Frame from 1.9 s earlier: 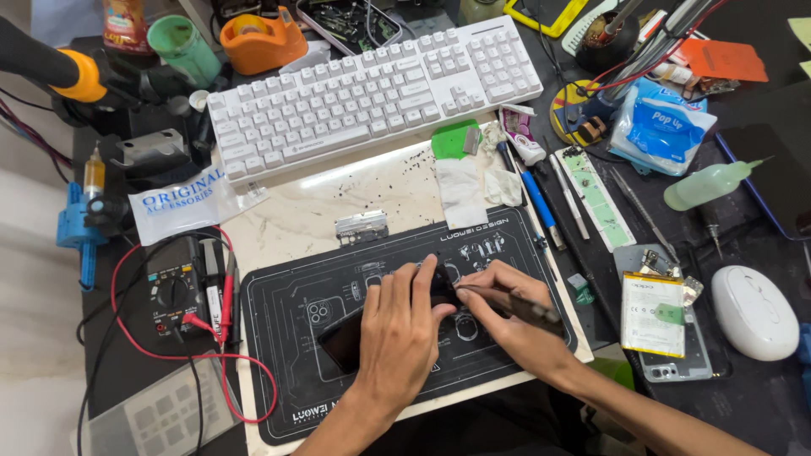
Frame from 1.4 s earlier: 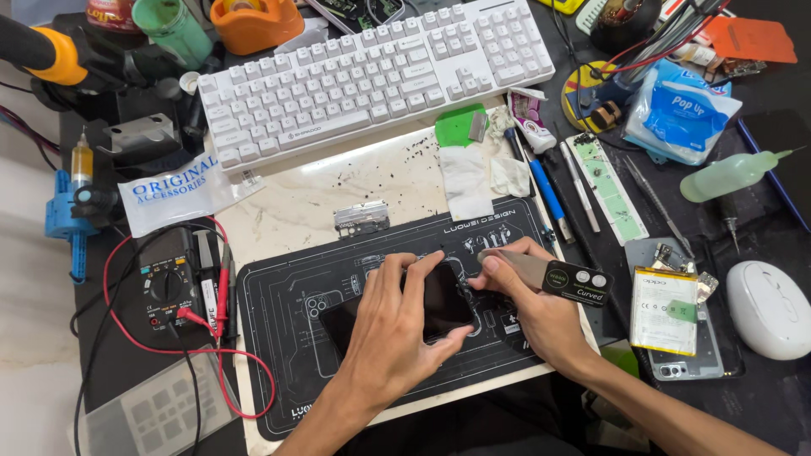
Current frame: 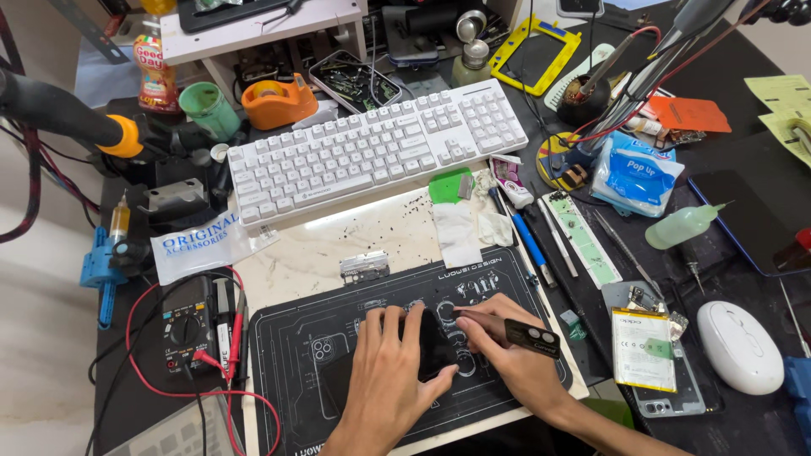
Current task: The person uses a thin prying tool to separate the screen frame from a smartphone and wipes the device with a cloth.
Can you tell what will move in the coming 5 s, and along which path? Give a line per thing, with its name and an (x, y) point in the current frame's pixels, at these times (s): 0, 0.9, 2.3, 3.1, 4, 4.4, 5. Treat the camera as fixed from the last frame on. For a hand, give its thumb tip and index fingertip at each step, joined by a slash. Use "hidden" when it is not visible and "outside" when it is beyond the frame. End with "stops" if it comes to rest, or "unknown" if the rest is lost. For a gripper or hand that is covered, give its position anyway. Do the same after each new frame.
black smartphone: (390, 361) (387, 366) (407, 365) stops
thin metal prying tool with black label: (511, 331) (507, 327) (516, 338) (494, 326) stops
left hand: (449, 374)/(417, 302) (448, 372)/(409, 309) (466, 369)/(427, 307) stops
right hand: (462, 326)/(455, 317) (460, 325)/(458, 316) (471, 337)/(472, 340) (454, 319)/(457, 323) stops

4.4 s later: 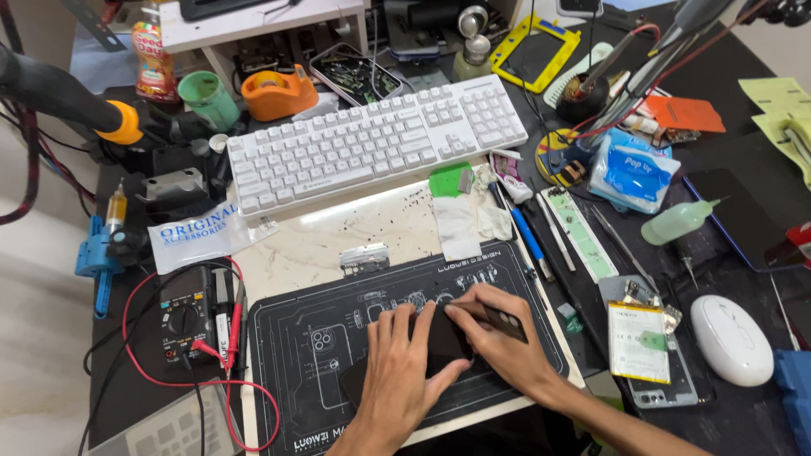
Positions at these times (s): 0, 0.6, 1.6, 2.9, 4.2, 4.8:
black smartphone: (405, 361) (409, 359) (405, 359) (401, 355) (381, 340) (381, 343)
thin metal prying tool with black label: (492, 319) (496, 323) (497, 322) (508, 316) (512, 335) (516, 340)
left hand: (466, 369)/(429, 306) (467, 369)/(429, 307) (467, 372)/(432, 307) (462, 375)/(426, 310) (439, 343)/(425, 315) (439, 346)/(429, 320)
right hand: (452, 314)/(453, 320) (452, 315)/(458, 322) (453, 315)/(459, 324) (457, 310)/(462, 318) (462, 324)/(458, 312) (460, 329)/(456, 313)

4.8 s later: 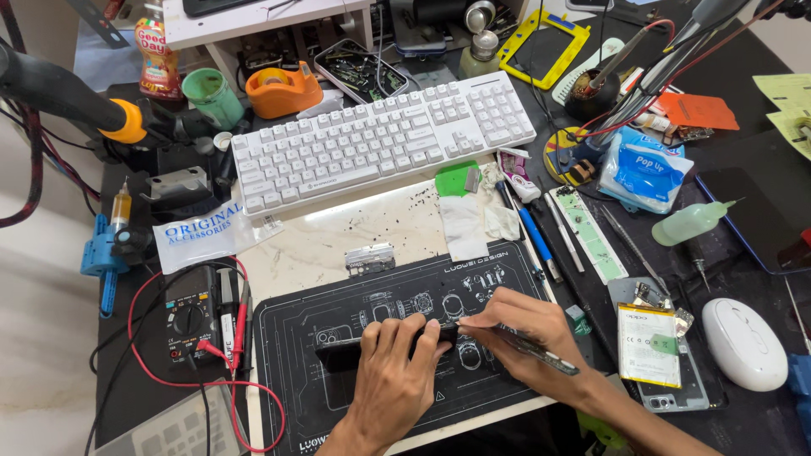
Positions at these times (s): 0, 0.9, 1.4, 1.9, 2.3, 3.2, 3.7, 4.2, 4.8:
thin metal prying tool with black label: (525, 346) (521, 316) (523, 320) (519, 322) (522, 331) (523, 337) (521, 338) (522, 334) (541, 365)
left hand: (445, 350)/(435, 324) (453, 362)/(440, 343) (452, 363)/(449, 345) (457, 366)/(454, 345) (457, 361)/(454, 343) (464, 353)/(451, 343) (465, 358)/(453, 347) (464, 350)/(450, 340) (461, 345)/(450, 339)
right hand: (467, 334)/(463, 318) (471, 343)/(468, 332) (472, 342)/(471, 333) (468, 342)/(470, 331) (470, 343)/(467, 331) (471, 351)/(462, 337) (472, 351)/(463, 339) (470, 351)/(463, 336) (482, 348)/(484, 337)

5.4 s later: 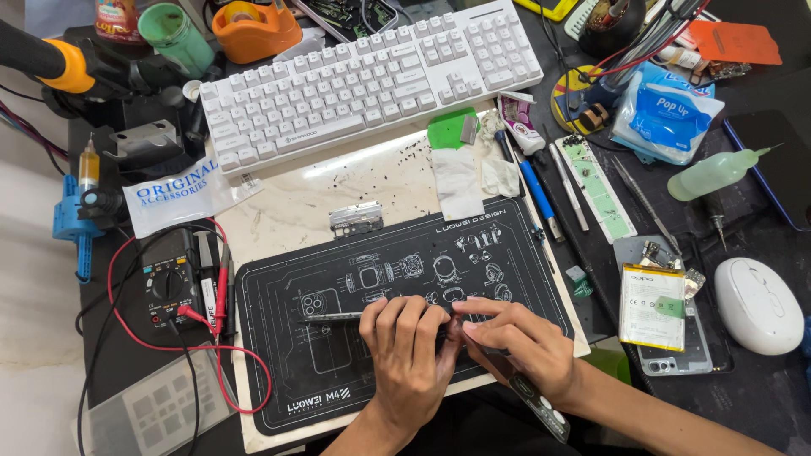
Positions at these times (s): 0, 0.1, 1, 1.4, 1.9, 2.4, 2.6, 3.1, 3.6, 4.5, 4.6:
thin metal prying tool with black label: (517, 381) (514, 383) (499, 393) (509, 386) (514, 384) (513, 382) (517, 374) (523, 374) (510, 378) (493, 379) (492, 378)
left hand: (458, 321)/(441, 310) (457, 323)/(441, 310) (457, 331)/(442, 309) (458, 332)/(441, 310) (440, 335)/(432, 323) (449, 345)/(445, 320) (453, 334)/(439, 315) (461, 312)/(437, 299) (458, 329)/(438, 302) stops
right hand: (467, 341)/(470, 328) (462, 341)/(469, 330) (463, 344)/(463, 325) (468, 353)/(463, 323) (470, 343)/(466, 324) (466, 339)/(465, 323) (469, 336)/(468, 319) (485, 339)/(476, 319) (482, 357)/(467, 323) (472, 351)/(458, 319) (470, 353)/(456, 323)

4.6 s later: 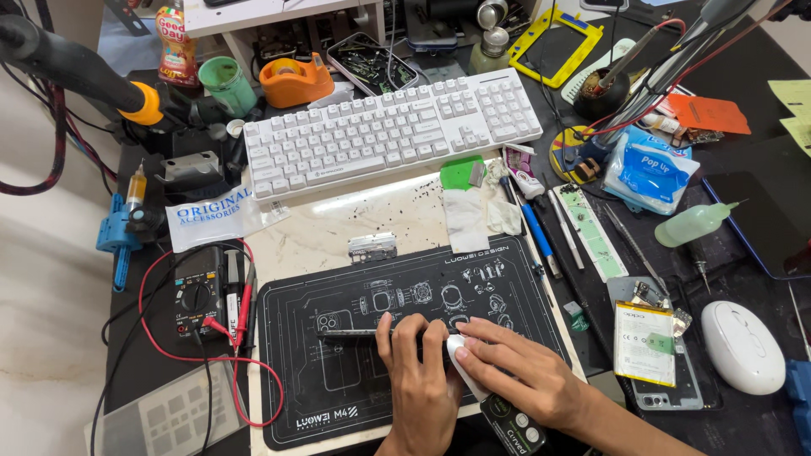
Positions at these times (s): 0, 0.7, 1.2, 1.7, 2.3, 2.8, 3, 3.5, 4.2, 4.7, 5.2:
thin metal prying tool with black label: (494, 402) (505, 394) (508, 383) (513, 379) (512, 392) (511, 392) (509, 394) (515, 365) (521, 355) (535, 373) (513, 386)
left hand: (458, 358)/(444, 326) (456, 354)/(446, 328) (465, 352)/(446, 329) (462, 352)/(441, 334) (457, 352)/(440, 340) (455, 354)/(445, 339) (454, 356)/(446, 340) (457, 353)/(447, 335) (460, 348)/(444, 333) (468, 335)/(446, 316) (467, 340)/(447, 318)
right hand: (474, 377)/(462, 346) (486, 372)/(466, 343) (489, 370)/(466, 343) (491, 368)/(470, 343) (486, 373)/(472, 341) (484, 373)/(468, 341) (488, 373)/(470, 342) (484, 361)/(470, 337) (480, 351)/(469, 331) (480, 347)/(479, 333) (483, 362)/(472, 335)

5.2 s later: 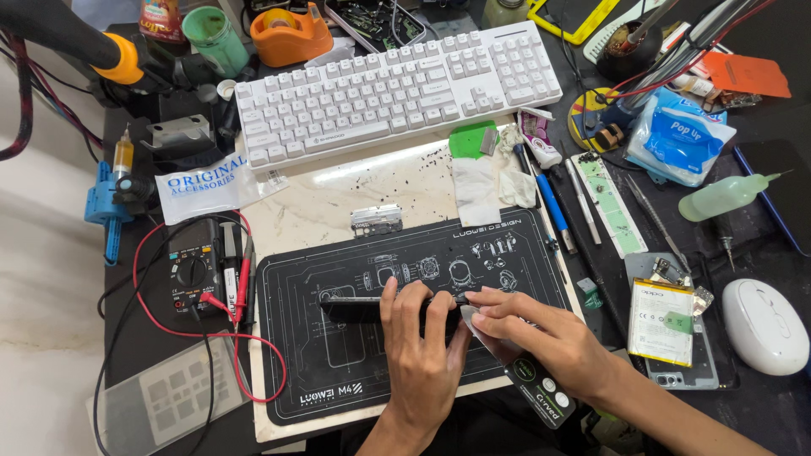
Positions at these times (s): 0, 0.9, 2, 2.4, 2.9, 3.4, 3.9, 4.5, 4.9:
black smartphone: (395, 309) (399, 311) (398, 310) (393, 310) (411, 288) (408, 286) (415, 279) (429, 275) (432, 280)
thin metal prying tool with black label: (521, 367) (509, 370) (517, 360) (510, 357) (524, 285) (518, 313) (521, 272) (526, 287) (535, 293)
left hand: (472, 318)/(451, 296) (469, 321)/(451, 298) (466, 319)/(448, 295) (412, 310)/(360, 275) (417, 267)/(397, 252) (420, 272)/(404, 255) (427, 267)/(411, 249) (481, 311)/(431, 246) (483, 334)/(422, 241)
right hand: (489, 342)/(479, 314) (494, 347)/(477, 313) (485, 340)/(474, 311) (490, 342)/(474, 314) (481, 287)/(480, 277) (476, 280)/(478, 274) (479, 275)/(479, 270) (484, 305)/(483, 282) (493, 301)/(494, 292)

